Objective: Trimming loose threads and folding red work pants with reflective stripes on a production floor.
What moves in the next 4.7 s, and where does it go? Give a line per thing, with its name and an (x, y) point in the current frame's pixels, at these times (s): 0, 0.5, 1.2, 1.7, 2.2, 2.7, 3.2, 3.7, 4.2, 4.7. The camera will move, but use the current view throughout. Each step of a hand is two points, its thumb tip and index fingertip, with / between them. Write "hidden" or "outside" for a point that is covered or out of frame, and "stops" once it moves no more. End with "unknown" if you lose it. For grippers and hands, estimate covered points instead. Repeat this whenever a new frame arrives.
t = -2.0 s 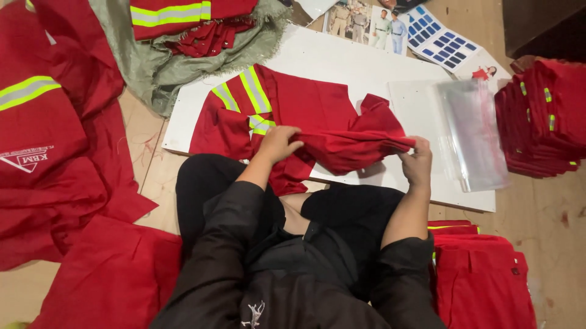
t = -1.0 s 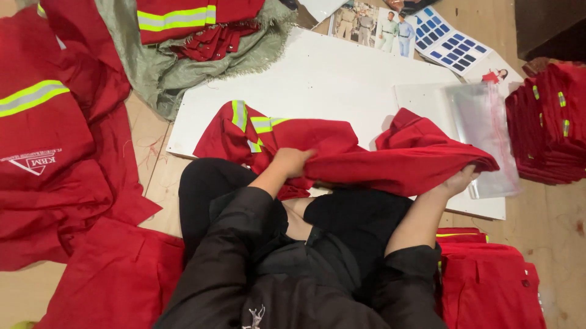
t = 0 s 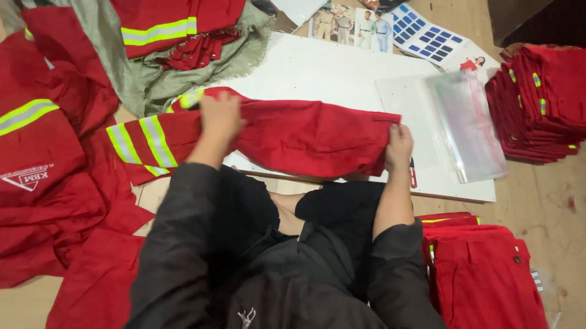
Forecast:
red work pants with reflective stripes: (275, 135) (261, 130) (266, 126) (252, 132) (245, 132) (250, 132) (244, 139) (249, 140) (258, 138) (260, 136)
left hand: (241, 124)/(233, 102) (323, 144)/(327, 124) (197, 105)/(204, 95) (205, 116)/(203, 106) (232, 121)/(220, 106) (220, 110)/(223, 109) (204, 109)/(199, 115) (208, 110)/(205, 116) (208, 108)/(199, 105) (210, 107)/(209, 105)
right hand: (396, 124)/(393, 128) (348, 139)/(347, 126) (406, 139)/(410, 131) (346, 136)/(361, 113) (323, 138)/(333, 120) (306, 139)/(318, 117) (290, 161)/(293, 151) (321, 140)/(332, 139) (401, 111)/(384, 110) (395, 112)/(391, 115)

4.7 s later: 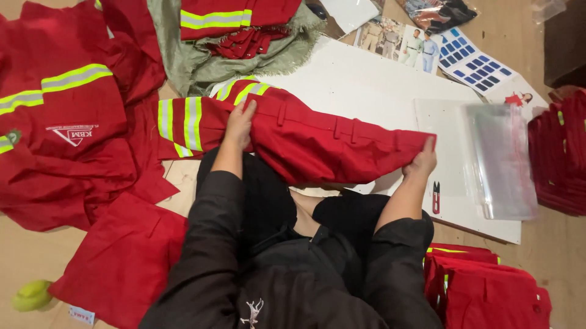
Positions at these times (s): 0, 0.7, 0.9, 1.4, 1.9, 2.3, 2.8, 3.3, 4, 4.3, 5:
red work pants with reflective stripes: (293, 137) (297, 139) (295, 140) (295, 139) (278, 122) (283, 126) (287, 131) (279, 125) (285, 132) (285, 120) (291, 122)
left hand: (252, 100)/(251, 98) (252, 108)/(248, 102) (254, 110)/(251, 101) (258, 105)/(260, 108) (340, 165)/(333, 149) (336, 170)/(334, 159) (341, 207)/(345, 213) (343, 155)/(338, 156) (323, 111)/(321, 108) (323, 116)/(333, 110) (335, 133)/(331, 131)
right hand: (433, 137)/(427, 139) (437, 137)/(437, 136) (436, 137)/(437, 136) (430, 134)/(429, 134) (343, 154)/(356, 145) (353, 166)/(365, 155) (338, 202)/(348, 198) (334, 212)/(339, 207) (368, 204)/(371, 201) (395, 182)/(398, 183) (390, 180)/(392, 180)

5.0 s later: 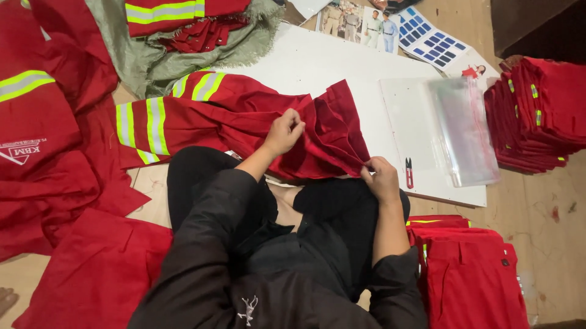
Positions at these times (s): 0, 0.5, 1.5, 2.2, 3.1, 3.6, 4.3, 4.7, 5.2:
left hand: (303, 125)/(299, 123) (309, 152)/(307, 152) (330, 156)/(334, 155) (323, 159)/(337, 148) (329, 162)/(334, 151) (319, 178)/(329, 182) (342, 136)/(351, 138) (316, 106)/(326, 102) (304, 111)/(309, 106)
right hand: (362, 166)/(364, 166) (362, 169)/(362, 161) (344, 161)/(344, 157) (339, 161)/(336, 164) (331, 156)/(340, 156) (377, 127)/(398, 109) (383, 144)/(381, 141) (354, 173)/(364, 151) (346, 177)/(373, 170)

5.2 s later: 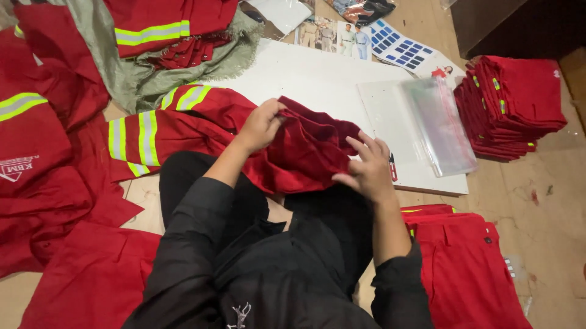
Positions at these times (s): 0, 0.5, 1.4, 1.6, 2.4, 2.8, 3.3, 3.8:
red work pants with reflective stripes: (243, 130) (262, 147) (296, 154) (306, 152) (312, 150) (298, 156) (266, 155) (317, 128)
left hand: (283, 119)/(287, 114) (275, 104)/(287, 99) (277, 175)/(262, 167) (304, 186)/(290, 181) (308, 143)/(313, 141) (286, 125)/(293, 113) (323, 173)/(322, 159) (212, 133)/(209, 131)
right hand: (329, 177)/(353, 169) (341, 160)/(363, 169) (402, 136)/(407, 140) (406, 130)/(413, 129) (436, 139)/(442, 140) (401, 137)/(407, 139) (333, 163)/(335, 147) (410, 114)/(414, 105)

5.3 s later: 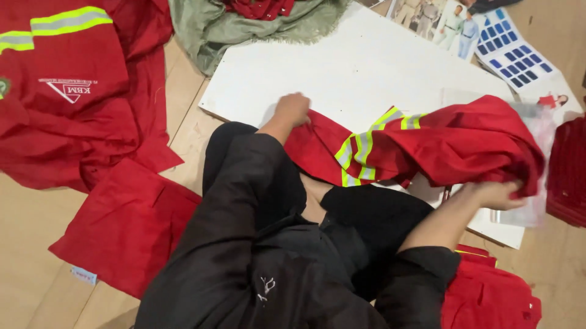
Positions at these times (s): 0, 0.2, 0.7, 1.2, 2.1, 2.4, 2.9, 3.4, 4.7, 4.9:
red work pants with reflective stripes: (421, 146) (414, 143) (412, 142) (415, 144) (411, 139) (413, 141) (408, 143) (411, 136) (413, 163) (410, 161)
left hand: (305, 123)/(302, 113) (293, 151)/(303, 143) (283, 94)/(288, 88) (314, 138)/(316, 136) (300, 116)/(299, 119) (301, 124)/(296, 127) (212, 68)/(216, 65) (166, 74)/(154, 70) (252, 84)/(258, 82) (264, 79)/(267, 83)
right hand: (521, 184)/(529, 187) (505, 175)/(510, 176) (496, 174)/(504, 174) (497, 174)/(504, 171) (490, 165)/(497, 161) (492, 166)/(498, 163) (493, 161)/(503, 164) (499, 158)/(507, 159) (503, 208)/(513, 207) (499, 209)/(513, 208)

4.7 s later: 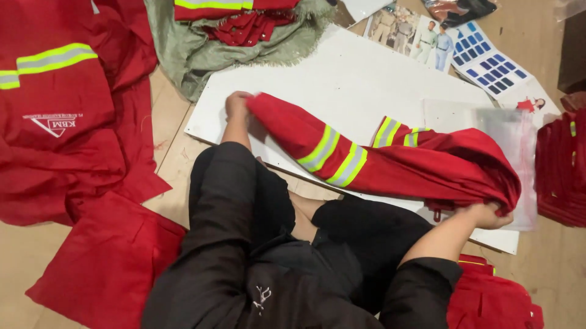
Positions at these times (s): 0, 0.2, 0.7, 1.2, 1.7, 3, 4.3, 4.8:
red work pants with reflective stripes: (407, 166) (405, 165) (405, 154) (387, 167) (401, 169) (393, 173) (373, 139) (374, 139)
left hand: (246, 99)/(252, 97) (258, 95)/(260, 98) (238, 70)/(238, 67) (185, 81)/(185, 79) (342, 123)/(341, 112) (388, 141)/(390, 132) (292, 118)/(289, 100) (291, 120)/(300, 100)
right hand: (498, 205)/(509, 204) (496, 207)/(509, 204) (510, 185)/(518, 180) (554, 174)/(565, 176) (543, 195)/(571, 193) (478, 236)/(484, 223) (412, 142)/(417, 148) (419, 144)/(418, 149)

